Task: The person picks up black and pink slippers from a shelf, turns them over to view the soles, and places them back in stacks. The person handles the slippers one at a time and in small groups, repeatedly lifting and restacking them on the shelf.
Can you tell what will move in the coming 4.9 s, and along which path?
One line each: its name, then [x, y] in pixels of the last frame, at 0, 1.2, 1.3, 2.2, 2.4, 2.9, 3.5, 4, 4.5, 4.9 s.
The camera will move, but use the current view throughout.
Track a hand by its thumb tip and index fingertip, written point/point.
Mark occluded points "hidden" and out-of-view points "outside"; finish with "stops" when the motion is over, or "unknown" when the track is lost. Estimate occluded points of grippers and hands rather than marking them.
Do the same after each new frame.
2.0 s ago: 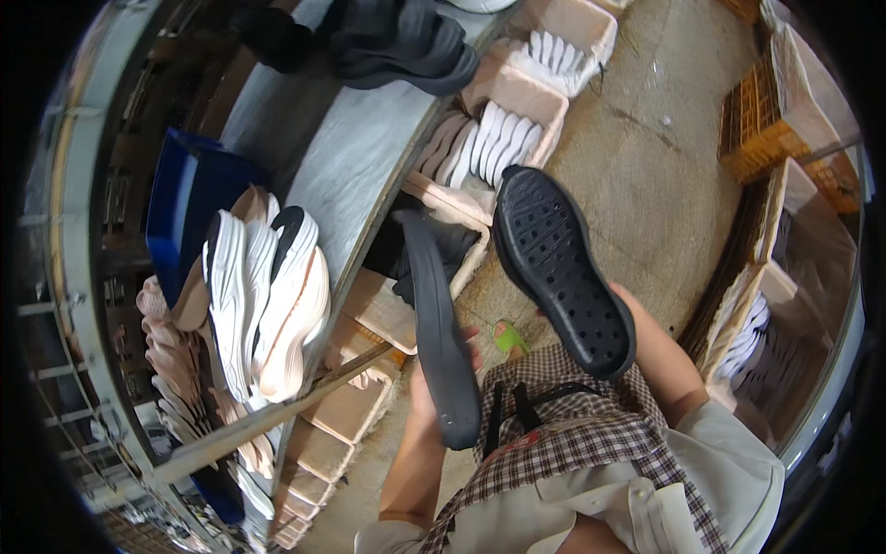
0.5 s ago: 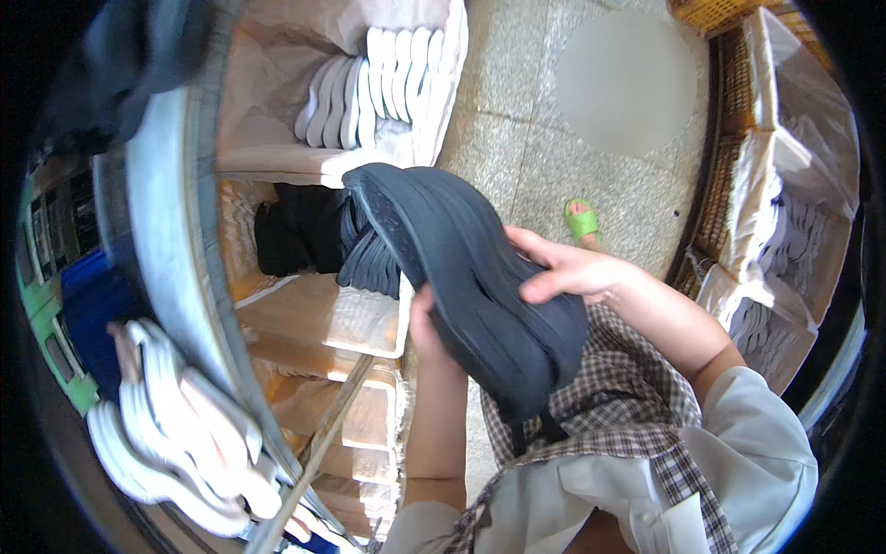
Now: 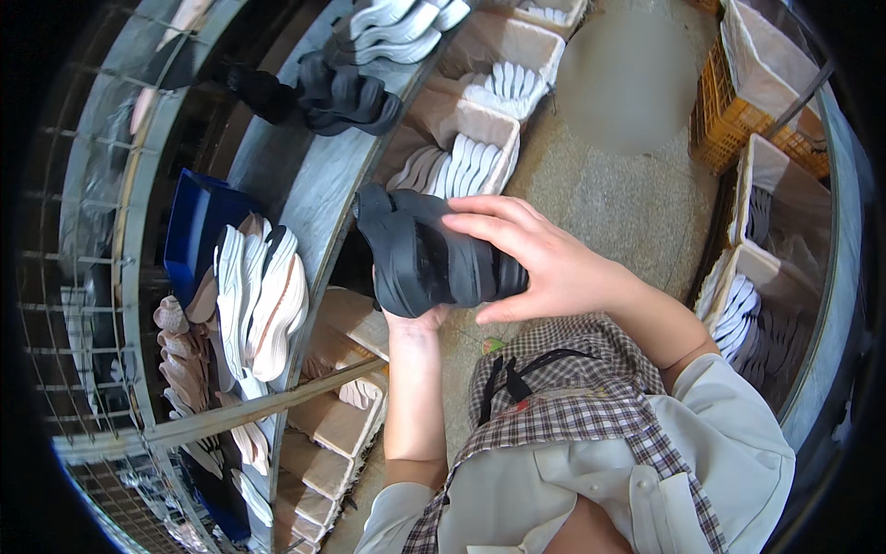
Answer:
black perforated slipper sole: [399, 256] [278, 161] [270, 165] [385, 196] [358, 235] [330, 285] [341, 296] [338, 292] [337, 316] [321, 315]
small stack of black slipper soles: [464, 260] [321, 162] [324, 164] stops
left hand: [387, 239]/[414, 217] [273, 180]/[278, 183] [260, 181]/[265, 185] [466, 298]/[427, 260] [469, 325]/[430, 311] [451, 379]/[414, 383] [405, 413]/[406, 368] [441, 383]/[413, 382] [288, 381]/[302, 350] [329, 361]/[297, 311]
right hand: [488, 318]/[454, 222] [330, 189]/[333, 138] [325, 177]/[336, 126] [439, 290]/[475, 180] [415, 334]/[445, 213] [405, 373]/[421, 293] [413, 371]/[401, 320] [413, 368]/[397, 324] [416, 395]/[416, 354] [422, 418]/[419, 344]

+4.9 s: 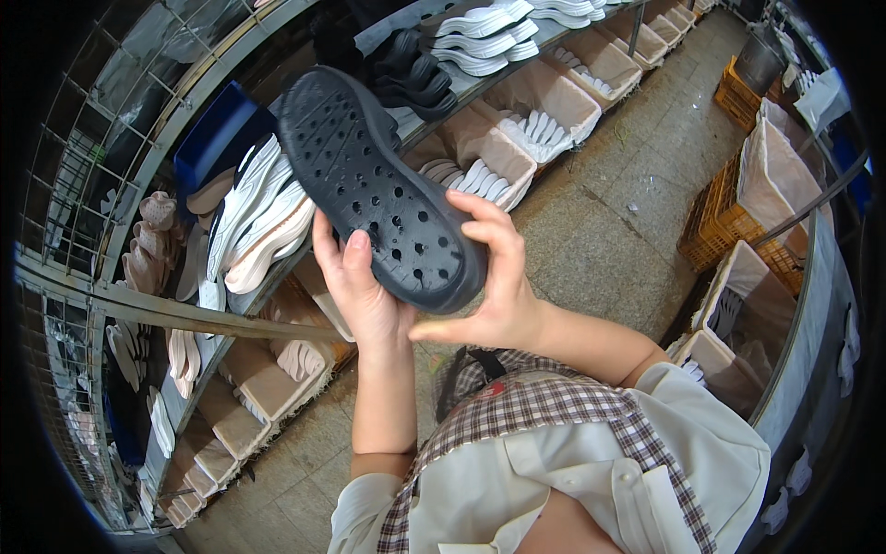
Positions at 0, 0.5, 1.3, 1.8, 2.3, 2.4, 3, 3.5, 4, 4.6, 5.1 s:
black perforated slipper sole: [377, 191] [372, 199] [373, 201] [337, 170] [335, 142] [339, 142] [319, 165] [247, 252] [223, 249] [243, 186] [305, 216]
left hand: [362, 233]/[336, 198] [341, 227]/[327, 199] [329, 221]/[343, 199] [357, 215]/[291, 201] [399, 232]/[300, 201] [404, 238]/[308, 204] [383, 247]/[290, 227] [232, 274]/[221, 275] [200, 274]/[211, 260] [270, 222]/[225, 220] [271, 240]/[256, 213]
right hand: [416, 317]/[460, 222] [529, 162]/[505, 182] [514, 359]/[516, 355] [516, 351]/[515, 349] [508, 258]/[522, 258] [504, 259]/[516, 257] [514, 243]/[514, 230] [501, 349]/[505, 345] [493, 361]/[496, 358] [277, 280]/[258, 221] [377, 103]/[371, 98]

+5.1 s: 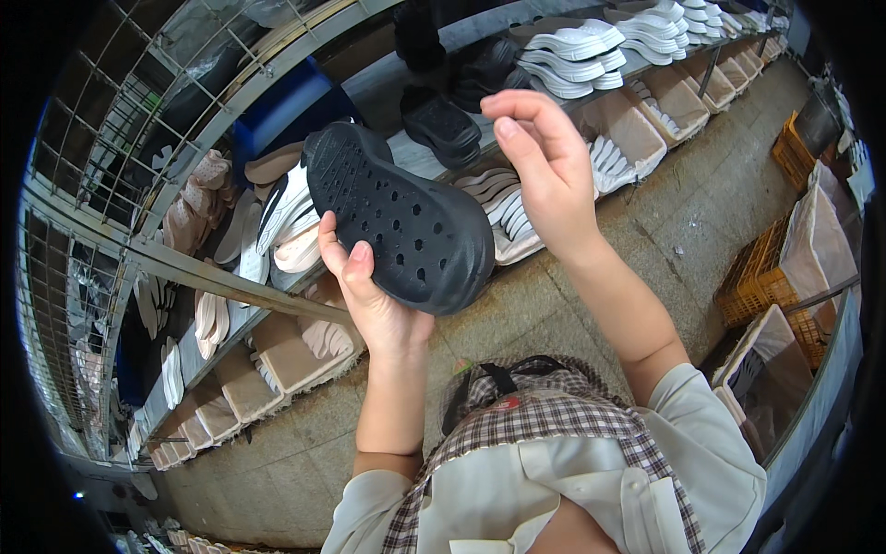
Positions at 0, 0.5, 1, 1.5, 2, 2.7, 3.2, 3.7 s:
black perforated slipper sole: [395, 222] [393, 221] [276, 168] [295, 151] [294, 159] stops
stack of four black slipper soles: [418, 37] [418, 37] [418, 37] [418, 37] [418, 37] [403, 35] [389, 34] [414, 93]
left hand: [359, 243]/[337, 205] [355, 244]/[339, 208] [260, 162]/[248, 177] [277, 167]/[260, 161] [406, 52]/[385, 53] [405, 45]/[408, 50] [388, 46]/[398, 46] [385, 127]/[409, 122]
right hand: [501, 125]/[492, 117] [489, 162]/[480, 156] [537, 287]/[536, 286] [589, 316]/[589, 317] [582, 286]/[582, 288] [577, 251]/[577, 255] [581, 257]/[581, 259] [533, 208]/[520, 197]

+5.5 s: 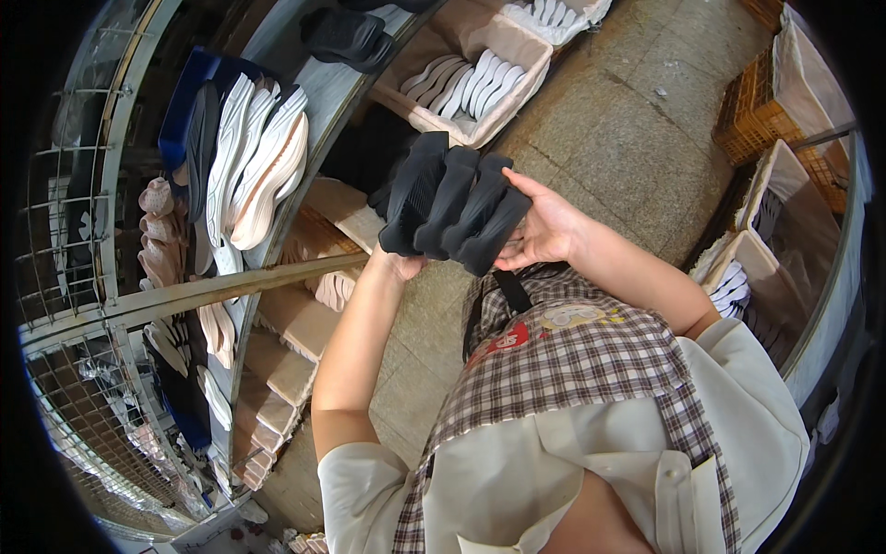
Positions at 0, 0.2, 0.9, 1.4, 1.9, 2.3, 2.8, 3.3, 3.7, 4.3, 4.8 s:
stack of four black slipper soles: [450, 205] [453, 206] [425, 167] [427, 159] [434, 156] [443, 156] [419, 150] [420, 152] [414, 158] [454, 192] [467, 192]
left hand: [417, 185]/[446, 183] [423, 189]/[451, 189] [423, 194]/[426, 170] [431, 219]/[427, 188] [433, 225]/[428, 191] [436, 231]/[427, 191] [434, 219]/[433, 190] [436, 220]/[437, 193] [421, 212]/[429, 189] [412, 206]/[443, 190] [393, 210]/[420, 192]
right hand: [505, 167]/[481, 207] [506, 171]/[484, 211] [492, 204]/[492, 143] [500, 207]/[499, 125] [504, 205]/[495, 123] unknown

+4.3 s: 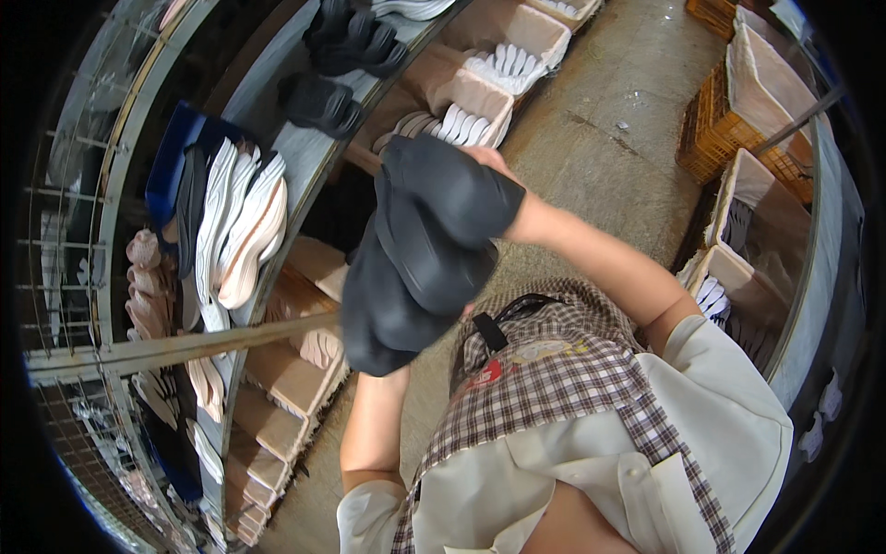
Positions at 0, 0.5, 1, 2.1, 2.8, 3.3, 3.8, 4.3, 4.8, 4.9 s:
stack of four black slipper soles: [422, 252] [430, 254] [430, 255] [404, 251] [443, 218] [431, 238] [437, 237] [502, 213] [520, 202] [510, 194]
black slipper sole: hidden hidden hidden hidden hidden hidden [306, 94] [306, 94] [307, 36] [402, 126]
left hand: [385, 267]/[412, 250] [368, 271]/[391, 254] [364, 271]/[384, 254] [342, 274]/[372, 246] [326, 284]/[367, 220] [343, 265]/[374, 237] [389, 234]/[392, 216] [363, 63]/[308, 49] [358, 65]/[336, 47] [463, 183]/[434, 125]
right hand: [459, 223]/[440, 163] [491, 204]/[453, 188] [486, 206]/[456, 192] [448, 221]/[437, 204] [496, 210]/[449, 195] [492, 218]/[451, 206] [502, 226]/[466, 203] [534, 197]/[501, 188] [541, 182]/[520, 174] [530, 175]/[511, 168]

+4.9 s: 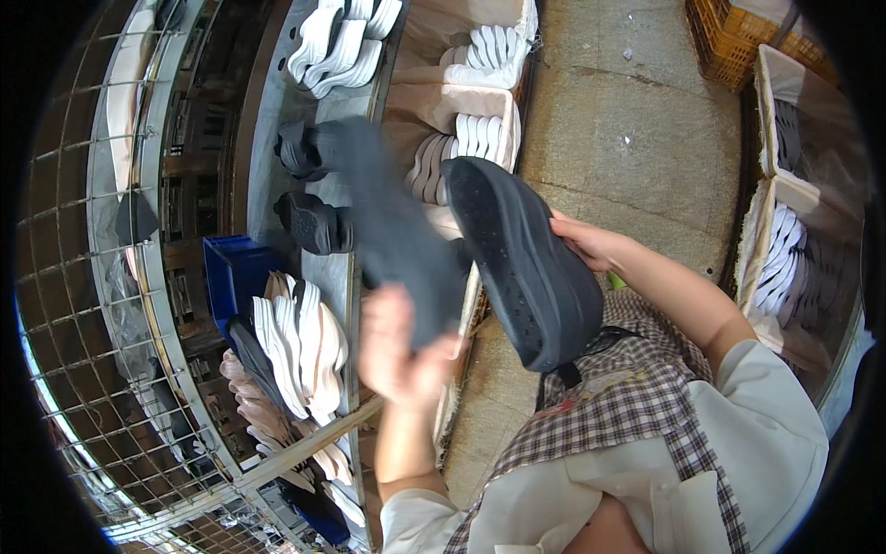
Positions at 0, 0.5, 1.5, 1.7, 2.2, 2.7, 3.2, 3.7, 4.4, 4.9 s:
stack of four black slipper soles: [526, 263] [546, 321] [414, 263] [442, 259] [449, 246] [448, 254] [448, 254] [448, 254] [448, 254] hidden
black slipper sole: [395, 229] [567, 320] [398, 271] [428, 260] [436, 246] hidden hidden hidden hidden hidden
white perforated slipper sole: [317, 435] [317, 435] [317, 435] [317, 435] [317, 435] [317, 435] [317, 435] [317, 435] [287, 422] [379, 415]
left hand: [452, 332]/[398, 292] [485, 339]/[473, 269] [412, 300]/[393, 292] [433, 284]/[423, 270] [448, 274]/[425, 261] [512, 353]/[504, 334] [357, 418]/[335, 419] [302, 316]/[286, 307] [289, 324]/[292, 324] [310, 309]/[315, 307]
right hand: [545, 219]/[527, 205] [551, 284]/[541, 291] [580, 288]/[582, 288] [606, 303]/[608, 305] [571, 324]/[573, 325] [571, 335]/[574, 332] [572, 342]/[573, 339] [380, 374]/[383, 359] [359, 367]/[360, 361] [457, 457]/[457, 425]

